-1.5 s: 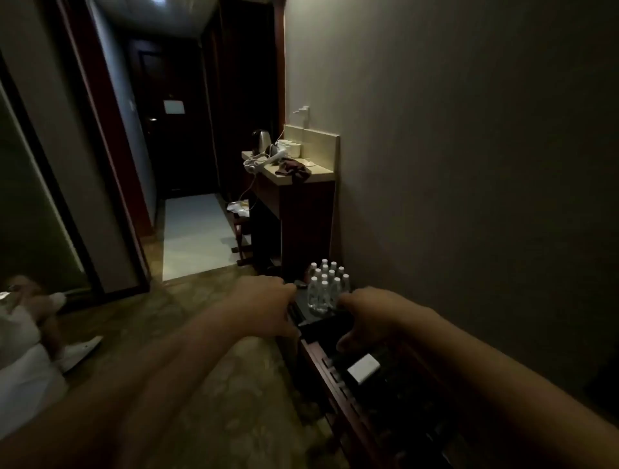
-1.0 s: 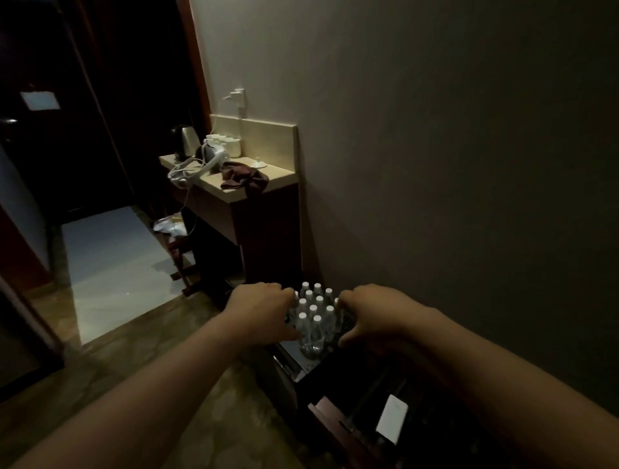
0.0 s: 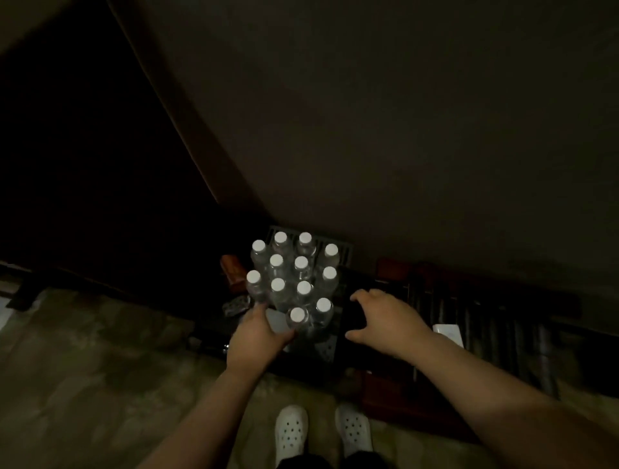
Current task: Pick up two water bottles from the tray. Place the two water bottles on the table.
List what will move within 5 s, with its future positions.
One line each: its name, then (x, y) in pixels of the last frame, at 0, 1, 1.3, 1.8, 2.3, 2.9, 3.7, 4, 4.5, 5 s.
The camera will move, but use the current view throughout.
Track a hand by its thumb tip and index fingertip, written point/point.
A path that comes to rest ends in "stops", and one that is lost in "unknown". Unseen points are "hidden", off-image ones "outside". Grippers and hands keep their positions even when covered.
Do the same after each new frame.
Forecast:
clear water bottle with white cap: (300, 324) (302, 322) (317, 307) (547, 299) hidden hidden hidden hidden hidden hidden
clear water bottle with white cap: (322, 317) (327, 317) (353, 308) outside hidden hidden hidden hidden hidden hidden
left hand: (301, 328)/(273, 303) (309, 328)/(298, 309) (326, 321)/(317, 289) (581, 351)/(543, 265) unknown
right hand: (343, 332)/(349, 294) (319, 326)/(329, 308) (339, 324)/(355, 300) outside unknown

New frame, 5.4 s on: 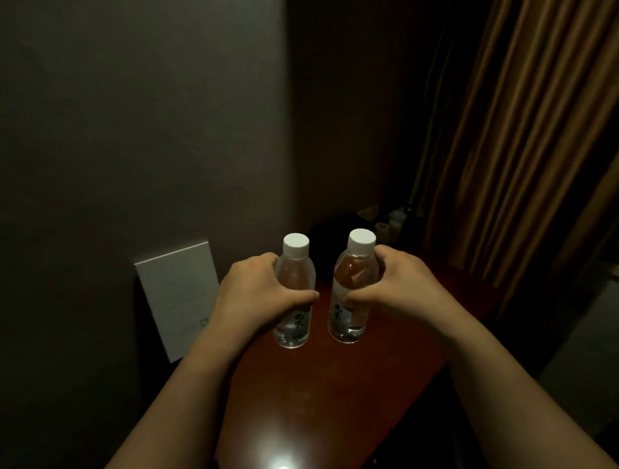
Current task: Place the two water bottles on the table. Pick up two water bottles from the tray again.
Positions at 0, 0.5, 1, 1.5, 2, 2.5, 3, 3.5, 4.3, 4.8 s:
clear water bottle with white cap: (294, 293) (272, 232) (252, 249) (243, 284) (240, 294) (241, 289) (241, 292) (241, 292) hidden hidden
clear water bottle with white cap: (354, 288) (308, 222) (277, 239) (260, 271) (254, 284) (254, 284) (255, 285) (255, 285) hidden hidden
left hand: (320, 294)/(289, 278) (289, 229)/(264, 225) (264, 248)/(245, 246) (253, 281)/(236, 280) (250, 292)/(234, 287) (251, 288)/(226, 280) (247, 273)/(225, 265) (103, 417)/(46, 390) unknown
right hand: (340, 301)/(351, 261) (303, 232)/(303, 212) (275, 246)/(274, 234) (259, 278)/(259, 268) (253, 291)/(253, 281) (256, 291)/(253, 271) (265, 280)/(258, 262) (145, 391)/(101, 344) unknown

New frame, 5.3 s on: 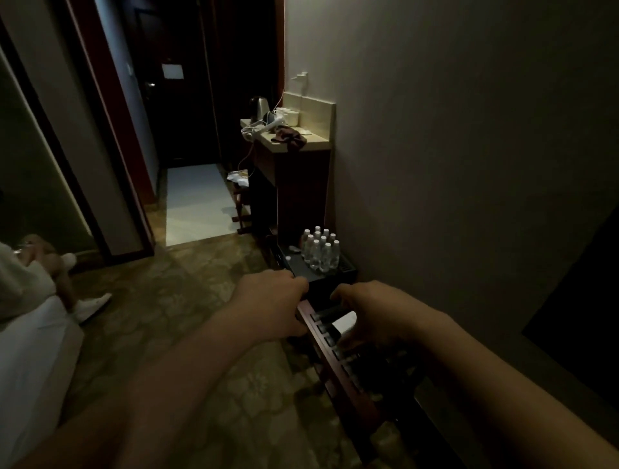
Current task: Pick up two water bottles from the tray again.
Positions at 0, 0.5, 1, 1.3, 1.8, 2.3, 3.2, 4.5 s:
left hand: (309, 325)/(307, 288) (291, 231)/(294, 213) (287, 194)/(289, 182) (282, 180)/(287, 173) (286, 190)/(291, 187) (292, 201)/(297, 201) (297, 236)/(307, 235) (301, 231)/(308, 229)
right hand: (339, 341)/(327, 294) (303, 236)/(308, 221) (292, 201)/(300, 193) (286, 194)/(297, 187) (290, 199)/(303, 194) (298, 210)/(307, 207) (301, 241)/(307, 238) (301, 237)/(310, 237)

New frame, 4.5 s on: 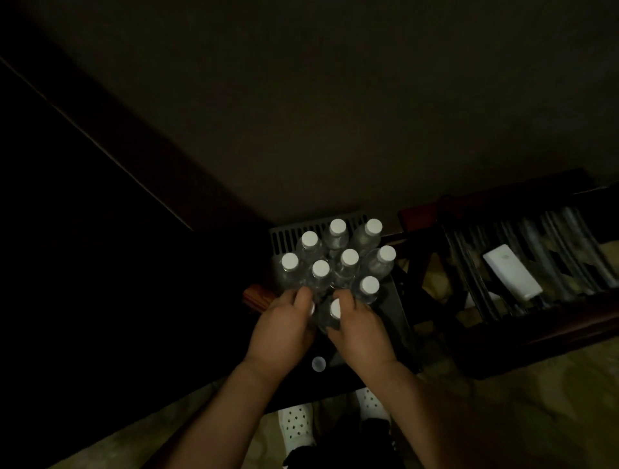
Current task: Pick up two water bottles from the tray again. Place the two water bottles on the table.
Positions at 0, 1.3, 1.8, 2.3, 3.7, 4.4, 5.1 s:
clear water bottle with white cap: (306, 317) hidden hidden hidden hidden hidden outside
clear water bottle with white cap: (333, 316) hidden hidden hidden hidden hidden outside

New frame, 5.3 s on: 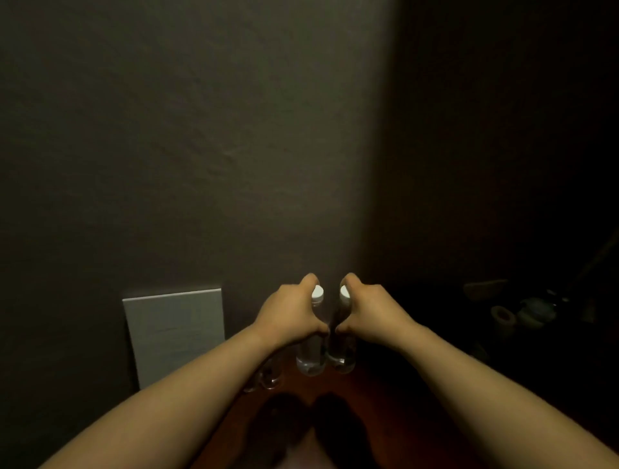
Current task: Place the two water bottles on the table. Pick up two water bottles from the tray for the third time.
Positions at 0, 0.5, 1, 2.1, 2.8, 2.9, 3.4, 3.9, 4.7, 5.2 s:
clear water bottle with white cap: (312, 332) (310, 336) (302, 349) (293, 357) (293, 357) (293, 357) hidden hidden hidden hidden
clear water bottle with white cap: (343, 331) (331, 336) (321, 348) (316, 356) (316, 356) (316, 356) hidden hidden hidden hidden
left hand: (331, 329)/(318, 293) (321, 335)/(311, 311) (310, 347)/(302, 324) (298, 350)/(288, 309) outside outside unknown
right hand: (337, 330)/(345, 294) (330, 337)/(330, 312) (318, 347)/(321, 327) (321, 341)/(319, 311) outside outside unknown

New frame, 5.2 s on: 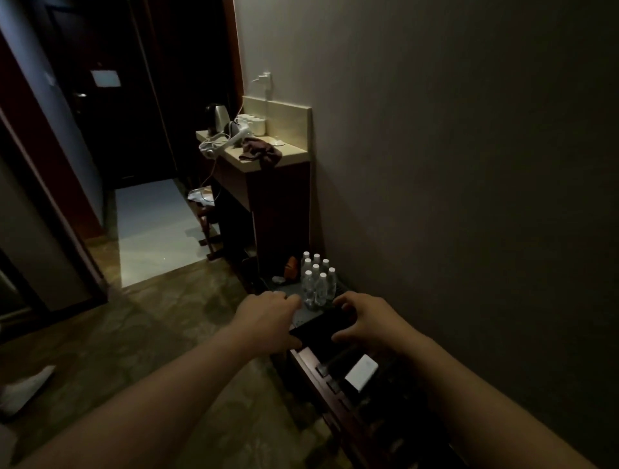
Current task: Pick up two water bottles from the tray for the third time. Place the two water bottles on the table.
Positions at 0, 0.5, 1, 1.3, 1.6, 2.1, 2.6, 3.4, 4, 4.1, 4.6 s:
clear water bottle with white cap: (309, 288) (309, 288) (309, 288) (309, 288) (309, 288) (308, 289) (306, 281) (361, 210) (451, 331) (496, 397) hidden
clear water bottle with white cap: (321, 290) (321, 290) (321, 290) (321, 290) (321, 290) (323, 290) (323, 287) (380, 231) (496, 411) outside hidden
left hand: (306, 339)/(301, 298) (296, 243)/(295, 227) (309, 235)/(308, 227) (307, 251)/(307, 246) (305, 275)/(306, 268) (310, 289)/(310, 282) (306, 281)/(309, 275) (355, 214)/(372, 204) (441, 342)/(485, 335) (486, 417)/(545, 413) unknown
right hand: (333, 338)/(331, 301) (318, 249)/(322, 234) (320, 244)/(329, 237) (316, 259)/(327, 254) (317, 278)/(330, 277) (313, 285)/(327, 288) (315, 283)/(326, 284) (368, 224)/(390, 225) (469, 373)/(520, 416) outside unknown

